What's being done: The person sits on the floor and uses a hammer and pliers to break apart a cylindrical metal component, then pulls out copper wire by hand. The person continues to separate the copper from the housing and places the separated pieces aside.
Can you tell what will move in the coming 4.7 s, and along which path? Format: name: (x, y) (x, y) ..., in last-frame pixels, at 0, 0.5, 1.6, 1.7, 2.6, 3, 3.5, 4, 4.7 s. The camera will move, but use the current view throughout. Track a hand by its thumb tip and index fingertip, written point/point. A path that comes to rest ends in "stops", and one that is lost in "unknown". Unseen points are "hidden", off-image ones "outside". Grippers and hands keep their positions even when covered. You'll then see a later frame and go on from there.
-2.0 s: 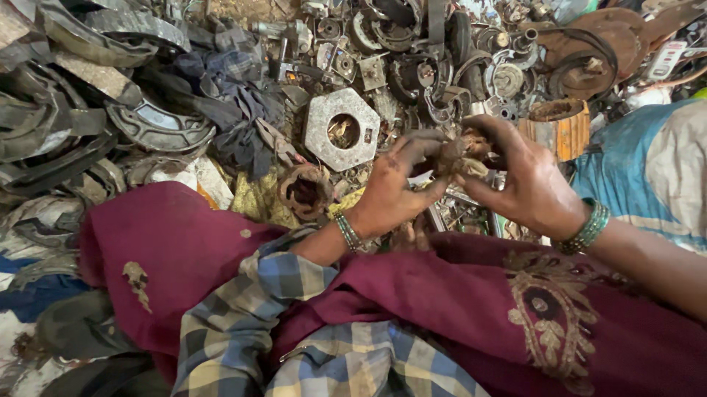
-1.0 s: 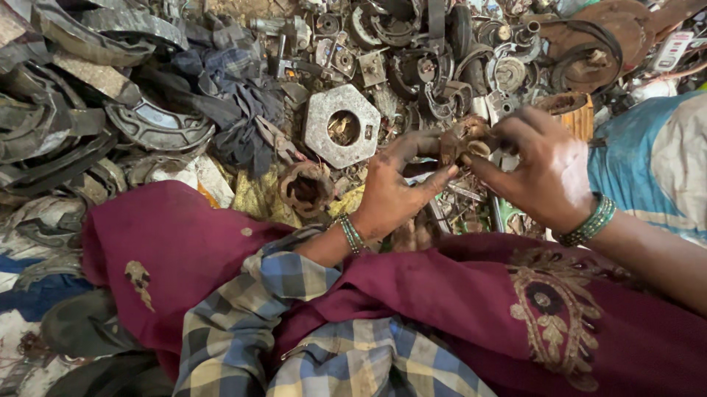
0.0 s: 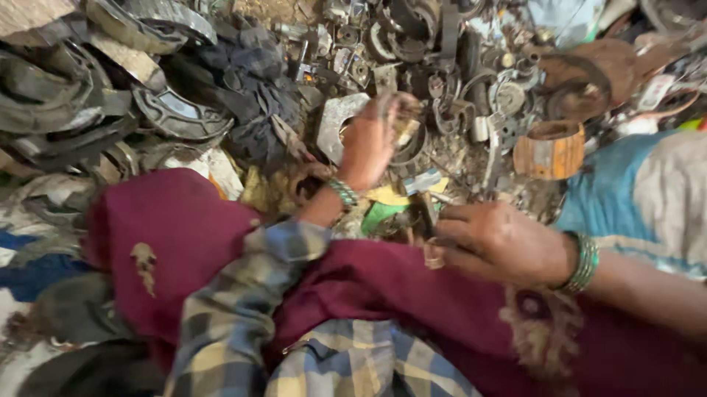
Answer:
copper wire coil with insulation: (402, 116) (362, 75) (420, 127) (433, 142) (448, 192) (445, 198) (447, 195) (450, 206) (446, 193)
left hand: (408, 125)/(409, 106) (356, 76)/(351, 56) (400, 120)/(407, 98) (408, 134)/(418, 109) (427, 196)/(434, 163) (439, 205)/(441, 165) (438, 199)/(443, 163) (435, 203)/(452, 171) (434, 193)/(444, 162)
right hand: (450, 233)/(451, 219) (441, 218)/(438, 199) (501, 184)/(490, 126) (494, 163)/(497, 111) (473, 208)/(472, 164) (471, 202)/(470, 186) (480, 190)/(477, 185) (571, 122)/(571, 112) (482, 179)/(456, 172)

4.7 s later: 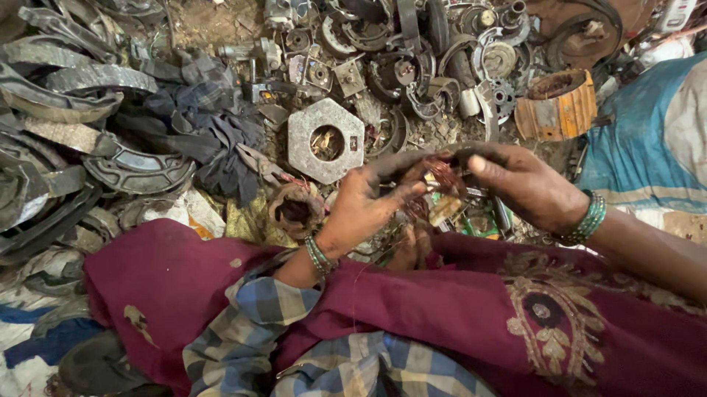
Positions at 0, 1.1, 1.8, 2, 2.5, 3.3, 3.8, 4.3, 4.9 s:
copper wire coil with insulation: (437, 185) (439, 198) (440, 209) (403, 157) (324, 101) (396, 142) (453, 139) (485, 154) (478, 172)
left hand: (423, 189)/(429, 152) (430, 203)/(437, 155) (440, 212)/(440, 161) (408, 158)/(403, 123) (332, 102)/(320, 76) (381, 132)/(384, 108) (411, 172)/(413, 129) (351, 134)/(364, 118) (401, 172)/(398, 133)
right hand: (473, 164)/(448, 157) (462, 171)/(462, 162) (555, 84)/(543, 93) (499, 158)/(486, 152) (449, 152)/(427, 144) (469, 178)/(457, 106) (480, 154)/(461, 120) (502, 151)/(471, 129) (495, 153)/(473, 136)

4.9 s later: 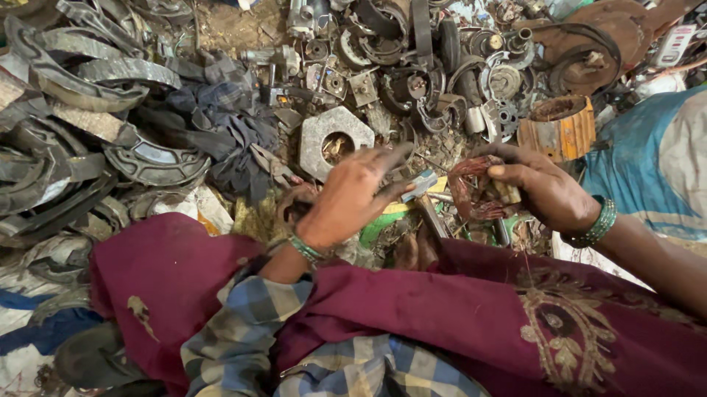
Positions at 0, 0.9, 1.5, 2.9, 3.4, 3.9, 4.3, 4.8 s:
copper wire coil with insulation: (482, 187) (558, 139) (642, 116) (443, 189) (446, 177) (446, 179) (447, 173) (455, 166)
left hand: (408, 182)/(407, 145) (442, 200)/(442, 194) (419, 185)/(431, 187) (438, 191)/(440, 159) (445, 200)/(429, 167) (438, 188)/(430, 154) (437, 190)/(425, 159) (438, 186)/(429, 163)
right hand: (499, 170)/(478, 153) (593, 99)/(562, 110) (695, 78)/(656, 85) (470, 193)/(460, 155) (462, 186)/(466, 164) (464, 197)/(455, 166) (464, 190)/(473, 174) (472, 181)/(486, 165)

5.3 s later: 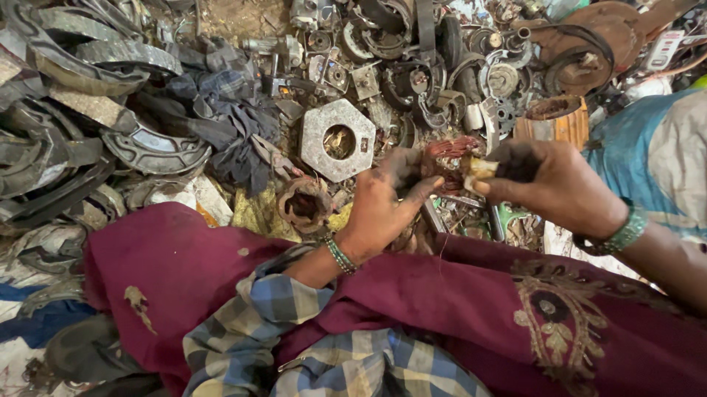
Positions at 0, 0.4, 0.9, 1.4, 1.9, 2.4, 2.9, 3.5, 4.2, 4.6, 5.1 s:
copper wire coil with insulation: (457, 168) (468, 176) (472, 181) (477, 184) (466, 183) (462, 177) (462, 175) (453, 166) (457, 179) (454, 161) (422, 177)
left hand: (437, 179)/(427, 156) (446, 191)/(439, 167) (448, 191)/(444, 164) (449, 193)/(450, 170) (439, 191)/(441, 170) (444, 193)/(438, 167) (456, 204)/(443, 176) (444, 186)/(437, 160) (453, 206)/(441, 173) (435, 181)/(430, 150) (410, 171)/(418, 138)
right hand: (488, 187)/(491, 176) (504, 190)/(499, 179) (518, 195)/(513, 185) (520, 206)/(521, 190) (487, 208)/(466, 154) (473, 192)/(465, 158) (463, 180)/(465, 146) (457, 177)/(456, 140) (462, 179)/(461, 152) (452, 173)/(448, 140) (451, 190)/(434, 159)

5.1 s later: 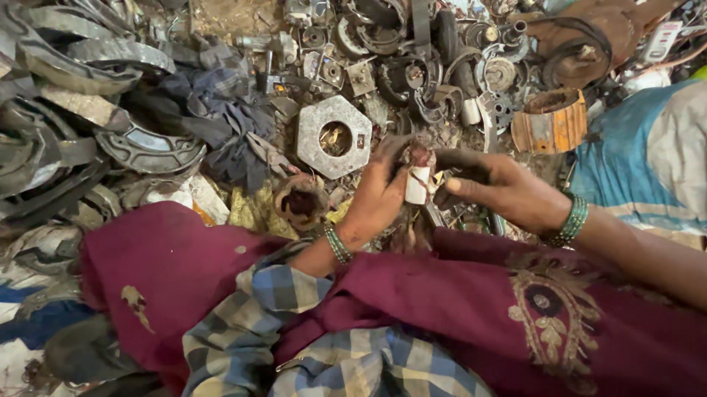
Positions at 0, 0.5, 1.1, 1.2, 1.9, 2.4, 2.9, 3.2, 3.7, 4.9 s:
copper wire coil with insulation: (420, 173) (422, 184) (419, 174) (422, 170) (457, 179) (449, 201) (448, 184) (451, 185) (446, 190) (442, 174)
left hand: (408, 167)/(415, 135) (418, 174)/(421, 127) (404, 152)/(423, 152) (397, 151)/(421, 157) (434, 183)/(432, 162) (430, 187)/(431, 179) (434, 186)/(432, 165) (438, 197)/(432, 172) (438, 189)/(442, 160) (404, 144)/(394, 137)
right hand: (448, 185)/(431, 155) (439, 199)/(428, 177) (449, 182)/(451, 183) (453, 175)/(457, 175) (451, 209)/(461, 160) (462, 203)/(452, 186) (453, 198)/(458, 171) (454, 194)/(458, 174) (453, 208)/(454, 181) (458, 190)/(452, 169)

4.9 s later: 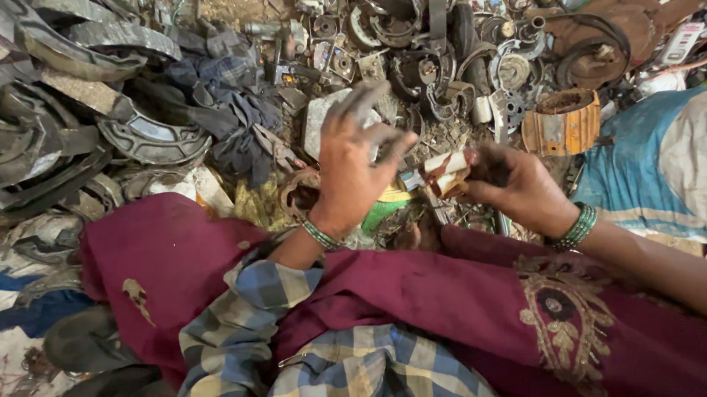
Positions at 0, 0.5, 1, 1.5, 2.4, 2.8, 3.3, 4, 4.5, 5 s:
left hand: (415, 140)/(404, 133) (449, 190)/(453, 160) (448, 190)/(439, 167) (445, 200)/(431, 170) (426, 166)/(432, 157) (449, 188)/(438, 154) (436, 179)/(438, 159) (392, 124)/(384, 100) (447, 196)/(442, 141) (433, 182)/(449, 148)
right hand: (466, 189)/(461, 167) (462, 200)/(464, 178) (462, 194)/(459, 175) (464, 197)/(458, 173) (474, 178)/(461, 166) (468, 183)/(458, 168) (462, 189)/(461, 169) (476, 172)/(464, 154) (467, 187)/(465, 166) (471, 173)/(460, 162)

